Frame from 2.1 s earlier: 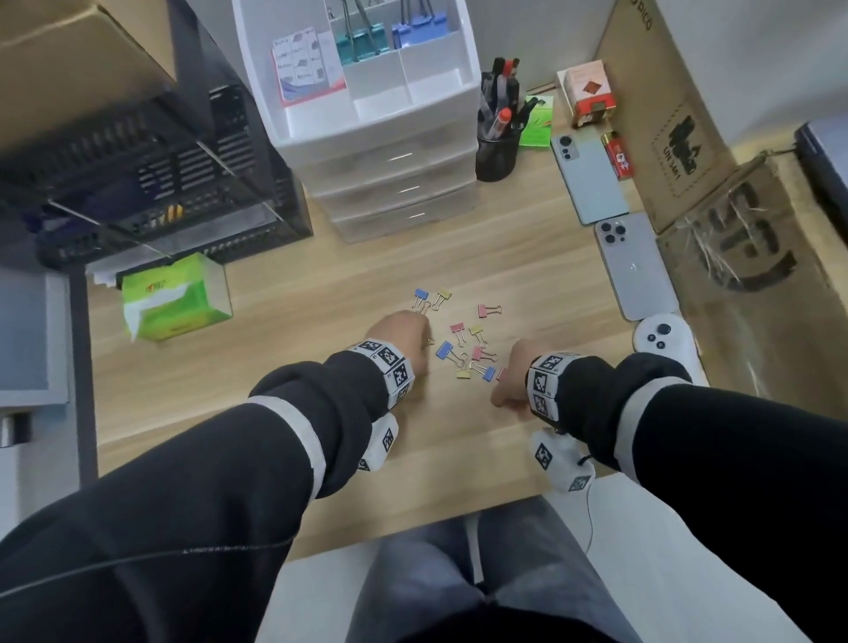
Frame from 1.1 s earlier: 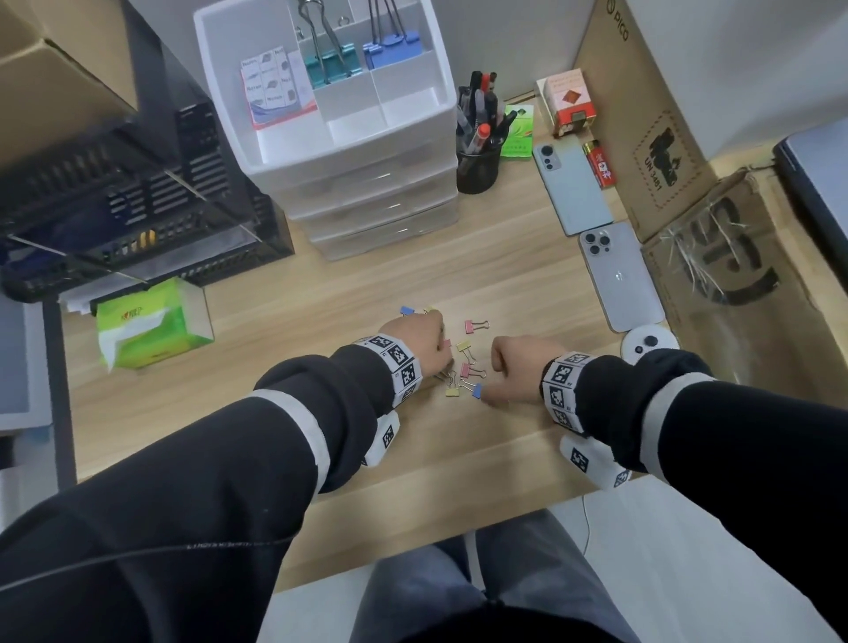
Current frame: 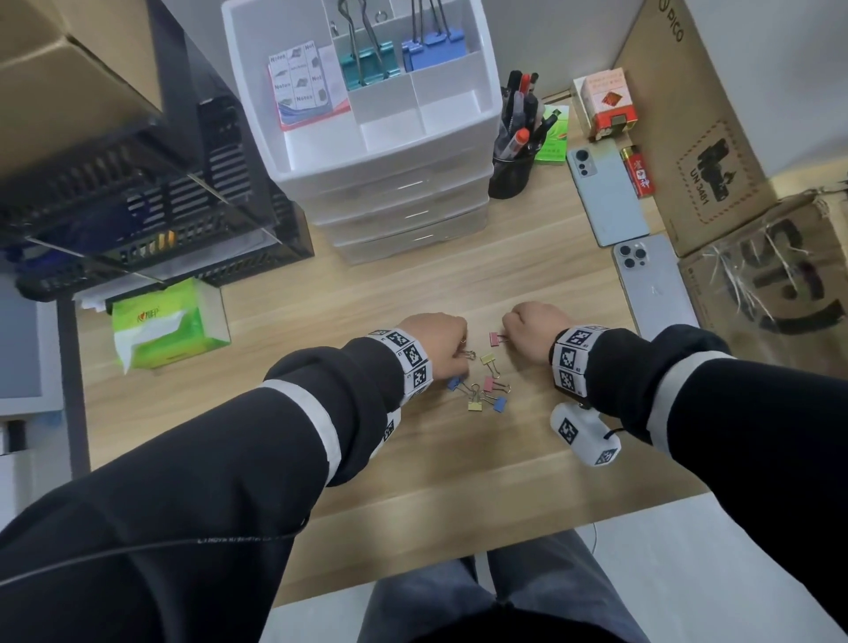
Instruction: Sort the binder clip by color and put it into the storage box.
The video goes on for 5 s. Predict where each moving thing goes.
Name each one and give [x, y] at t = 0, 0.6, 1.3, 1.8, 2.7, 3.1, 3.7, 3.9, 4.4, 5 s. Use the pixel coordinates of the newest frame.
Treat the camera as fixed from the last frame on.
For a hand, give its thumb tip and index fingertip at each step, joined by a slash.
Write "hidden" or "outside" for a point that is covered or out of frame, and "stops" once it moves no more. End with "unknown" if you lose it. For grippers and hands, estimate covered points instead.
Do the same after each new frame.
small pink binder clips: [490, 371] [490, 371] [490, 371] [501, 380] [462, 337] [466, 332] [470, 245] [497, 79] hidden hidden
left hand: [461, 356]/[454, 344] [412, 357]/[418, 367] [484, 377]/[487, 365] [485, 376]/[490, 374] [444, 339]/[442, 322] [459, 336]/[471, 299] [338, 165]/[346, 150] [280, 125]/[262, 84] [290, 77]/[269, 30] [270, 72]/[266, 59]
right hand: [512, 316]/[517, 338] [498, 350]/[491, 333] [514, 339]/[526, 353] [540, 343]/[541, 347] [466, 319]/[456, 338] [441, 297]/[425, 309] [439, 205]/[440, 221] [478, 34]/[467, 64] outside outside

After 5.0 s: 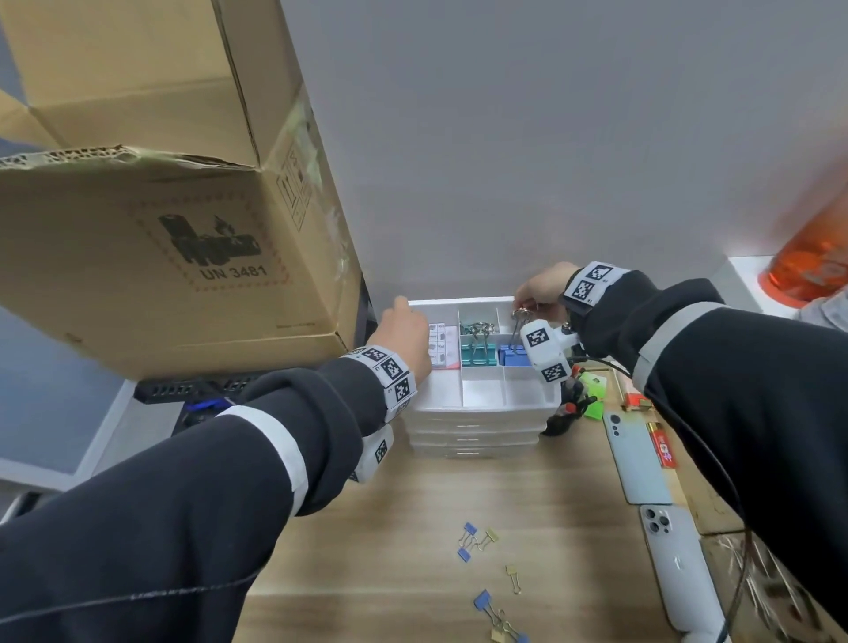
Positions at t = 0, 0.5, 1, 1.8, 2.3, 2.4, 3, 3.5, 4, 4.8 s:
small blue binder clips: [480, 581] [480, 581] [480, 581] [480, 581] [480, 581] [480, 581] [480, 581] [463, 556] hidden hidden
left hand: [418, 343]/[416, 334] [417, 349]/[416, 348] [419, 367]/[413, 353] [444, 567]/[439, 561] [478, 616]/[487, 595] [468, 606]/[486, 586] [451, 592]/[457, 572] [409, 531]/[406, 534] [466, 551]/[476, 526] [451, 568]/[447, 565]
right hand: [515, 305]/[517, 300] [506, 318]/[522, 325] [546, 291]/[547, 302] [528, 576]/[536, 575] outside/[525, 626] [524, 642]/[525, 624] [521, 561]/[517, 569] [462, 559]/[463, 550] [489, 573]/[476, 571] [495, 549]/[503, 559]

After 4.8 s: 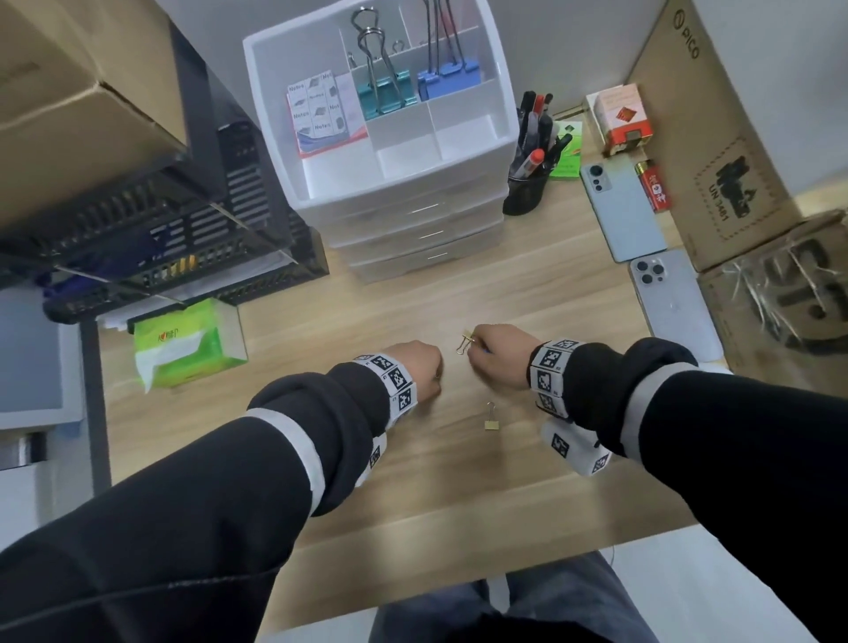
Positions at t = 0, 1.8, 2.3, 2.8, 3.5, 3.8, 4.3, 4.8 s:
small yellow binder clips: [492, 422] [492, 422] [492, 422] [492, 422] [492, 422] [492, 422] [499, 438] hidden
left hand: [432, 379]/[429, 378] [307, 193]/[285, 154] [305, 200]/[284, 155] [306, 205]/[282, 153] [412, 351]/[416, 335] [455, 355]/[459, 321] [451, 354]/[452, 348] [415, 370]/[424, 357]

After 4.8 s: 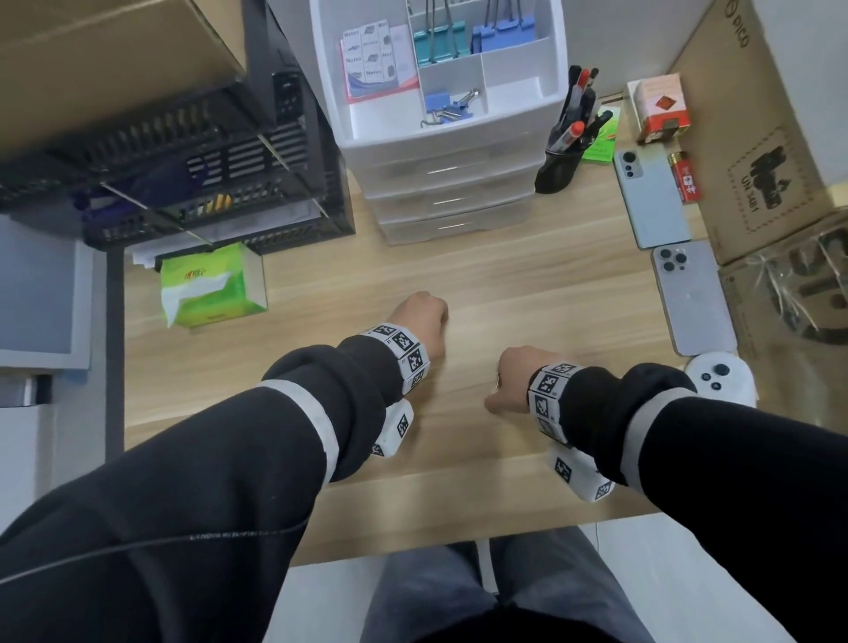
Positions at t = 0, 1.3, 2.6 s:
small yellow binder clips: hidden [478, 328] [498, 88]
left hand: [431, 334]/[440, 323] [461, 321]/[451, 303] [367, 138]/[344, 79]
right hand: [496, 402]/[515, 400] [457, 298]/[458, 329] [503, 51]/[532, 30]

